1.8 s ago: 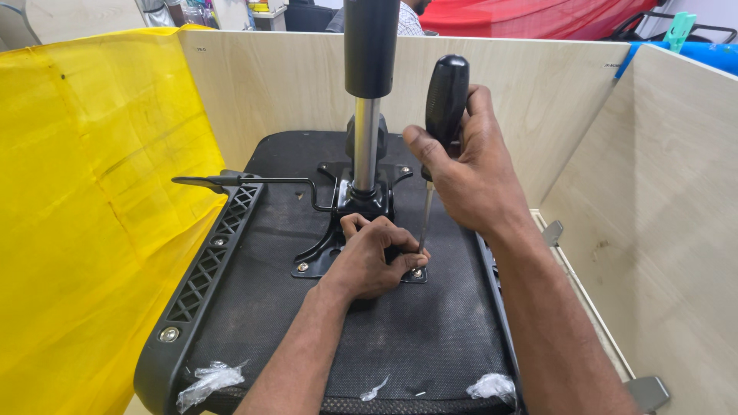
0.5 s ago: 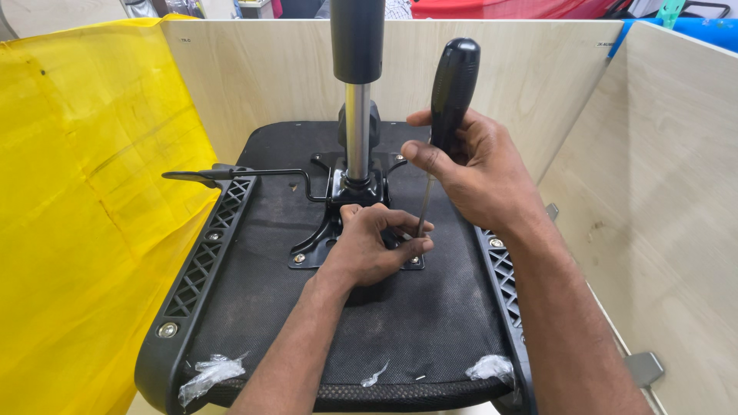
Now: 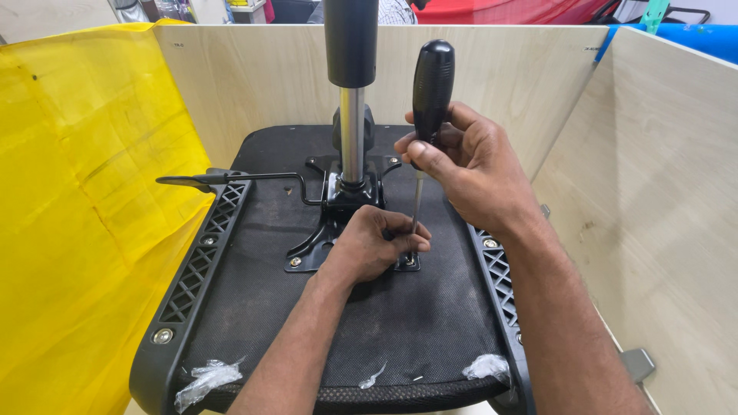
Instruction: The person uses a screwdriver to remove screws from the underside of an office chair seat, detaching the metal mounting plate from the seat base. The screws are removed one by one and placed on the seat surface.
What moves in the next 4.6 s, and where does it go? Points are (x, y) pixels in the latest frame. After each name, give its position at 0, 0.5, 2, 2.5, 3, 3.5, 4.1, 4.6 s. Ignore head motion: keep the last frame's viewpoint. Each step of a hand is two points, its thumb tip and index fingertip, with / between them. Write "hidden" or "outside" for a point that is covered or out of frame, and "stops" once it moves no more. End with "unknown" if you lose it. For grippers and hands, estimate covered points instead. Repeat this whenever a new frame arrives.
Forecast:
left hand: (427, 249)/(423, 242) (423, 252)/(424, 243) (421, 250)/(415, 245) (420, 247)/(419, 238) (421, 254)/(416, 243) (422, 254)/(415, 246) (421, 255)/(419, 243) (408, 251)/(423, 239)
right hand: (412, 149)/(413, 119) (409, 159)/(410, 133) (405, 190)/(417, 187) (409, 184)/(408, 178) (406, 193)/(405, 181) (400, 195)/(401, 186) (410, 195)/(404, 183) (405, 199)/(404, 181)

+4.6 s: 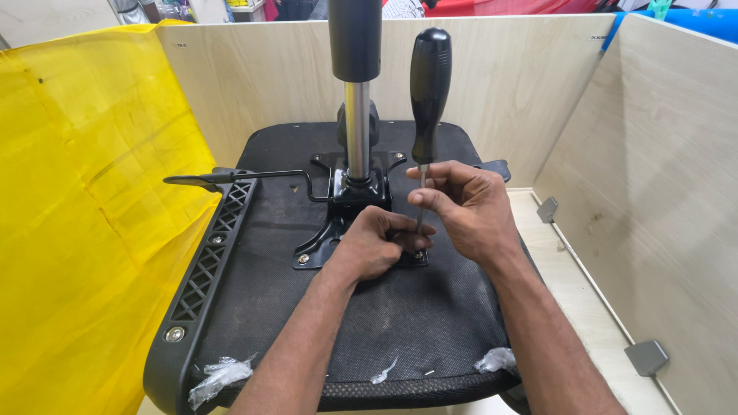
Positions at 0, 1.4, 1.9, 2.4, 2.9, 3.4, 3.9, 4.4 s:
black-handled screwdriver: (424, 149) (435, 153) (412, 158) (417, 162) (431, 155) (438, 147) (453, 155) (445, 146)
left hand: (417, 248)/(432, 235) (426, 256)/(427, 244) (425, 256)/(427, 248) (429, 252)/(425, 248) (430, 258)/(422, 250) (426, 255)/(427, 244) stops
right hand: (415, 195)/(414, 177) (410, 197)/(408, 185) (408, 199)/(409, 192) (412, 200)/(416, 203) (411, 192)/(418, 202) (424, 187)/(421, 181) (421, 191)/(412, 180) (429, 184)/(424, 171)

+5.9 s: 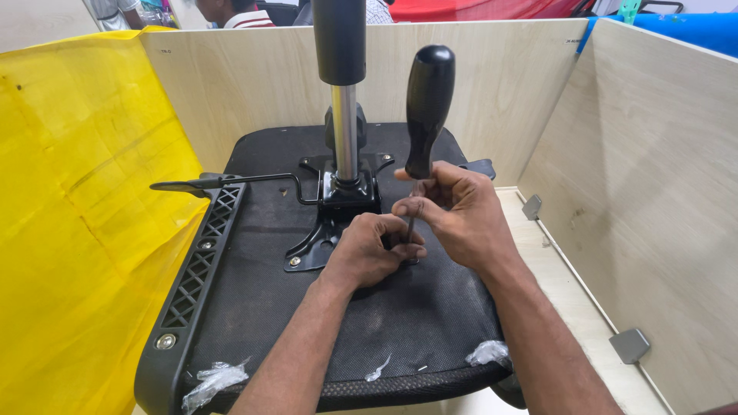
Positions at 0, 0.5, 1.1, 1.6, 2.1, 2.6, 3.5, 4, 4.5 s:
black-handled screwdriver: (419, 161) (437, 152) (427, 144) (431, 142) (436, 145) (439, 145) (427, 141) (414, 139) (417, 147)
right hand: (409, 201)/(403, 183) (414, 191)/(410, 186) (417, 182)/(408, 171) (419, 179)/(407, 173) (418, 185)/(416, 178) (425, 184)/(416, 172) (409, 184)/(417, 179) (405, 184)/(404, 178) (403, 193)/(410, 190)

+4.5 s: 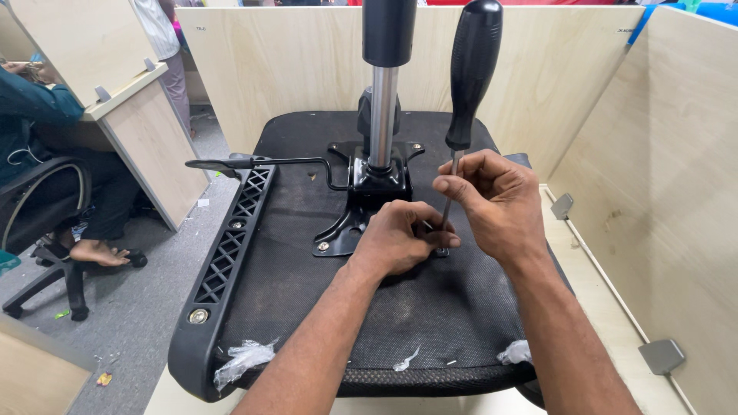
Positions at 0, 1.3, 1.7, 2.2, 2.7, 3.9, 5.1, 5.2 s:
black-handled screwdriver: (459, 133) (474, 130) (476, 124) (480, 132) (482, 131) (473, 117) (483, 122) (478, 123)
silver screw: (442, 250) (439, 249) (439, 249) (431, 246) hidden (433, 230) (425, 225) (427, 226)
left hand: (458, 246)/(448, 235) (452, 243)/(445, 233) (453, 243)/(443, 233) (452, 243)/(443, 234) (453, 240)/(447, 227) (445, 227)/(454, 224) stops
right hand: (442, 179)/(449, 177) (447, 178)/(459, 177) (451, 169)/(449, 160) (445, 176)/(443, 169) (447, 173)/(467, 169) (445, 167)/(458, 162) stops

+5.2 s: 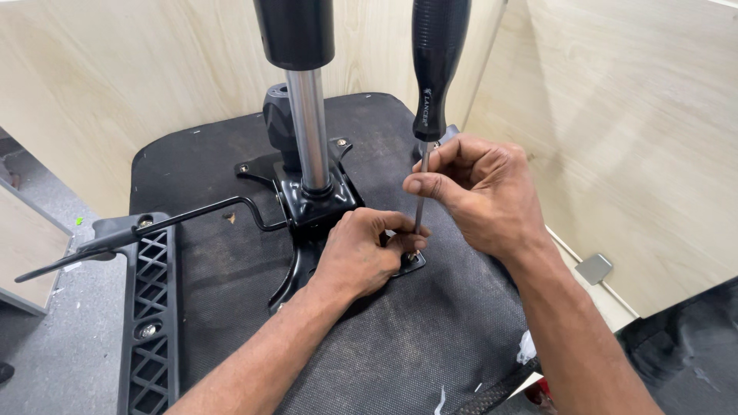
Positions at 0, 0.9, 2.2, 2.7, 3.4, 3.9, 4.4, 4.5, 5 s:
black-handled screwdriver: (430, 121) (429, 107) (413, 121) (428, 115) (444, 121) (441, 115) (458, 87) (455, 90) (437, 135)
silver screw: (413, 256) hidden (421, 254) (420, 254) (420, 258) (412, 255) (405, 252) (404, 251) (398, 273)
left hand: (417, 246)/(421, 238) (426, 248)/(420, 242) (419, 231)/(431, 229) (419, 229)/(435, 234) (433, 243)/(422, 243) (428, 253)/(438, 239) (438, 247)/(426, 231) (432, 262)/(413, 239) (411, 297)/(401, 267)
right hand: (411, 182)/(424, 179) (411, 168)/(415, 165) (410, 177)/(407, 172) (420, 175)/(413, 161) (429, 169)/(422, 152) (425, 164)/(413, 146) (433, 134)/(422, 115) (433, 135)/(426, 120) (423, 157)/(421, 153)

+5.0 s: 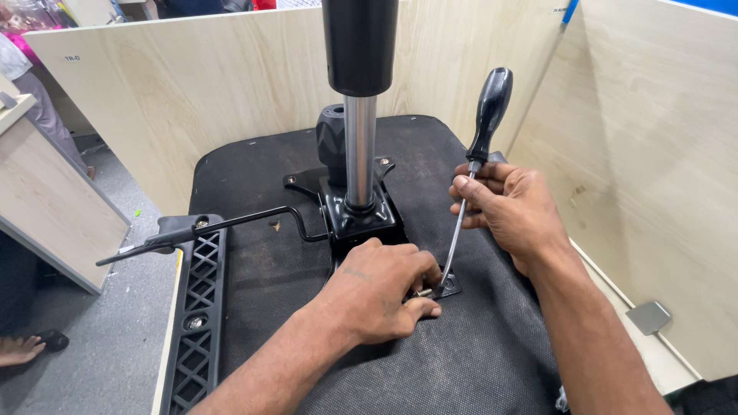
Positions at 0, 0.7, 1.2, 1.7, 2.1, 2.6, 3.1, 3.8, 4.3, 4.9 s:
black-handled screwdriver: (476, 159) (453, 156) (394, 170) (342, 196) (335, 201) (331, 193) (335, 189) (331, 194) (328, 186) (332, 183)
silver screw: (426, 293) (410, 309) stops
silver screw: hidden hidden (312, 316) (312, 317) (312, 317) hidden hidden hidden (298, 323) (295, 326)
left hand: (437, 319)/(430, 287) (364, 325)/(349, 287) (324, 341)/(324, 286) (326, 339)/(327, 308) (317, 343)/(323, 319) (317, 328)/(304, 317) (312, 322)/(301, 314) (321, 334)/(301, 322) (319, 307)/(331, 308) (318, 312)/(330, 304)
right hand: (460, 180)/(458, 175) (423, 175)/(420, 172) (365, 206)/(364, 203) (326, 240)/(312, 232) (315, 249)/(297, 234) (307, 235)/(290, 191) (305, 232)/(293, 198) (312, 193)/(295, 210) (285, 201)/(300, 175) (287, 188)/(290, 180)

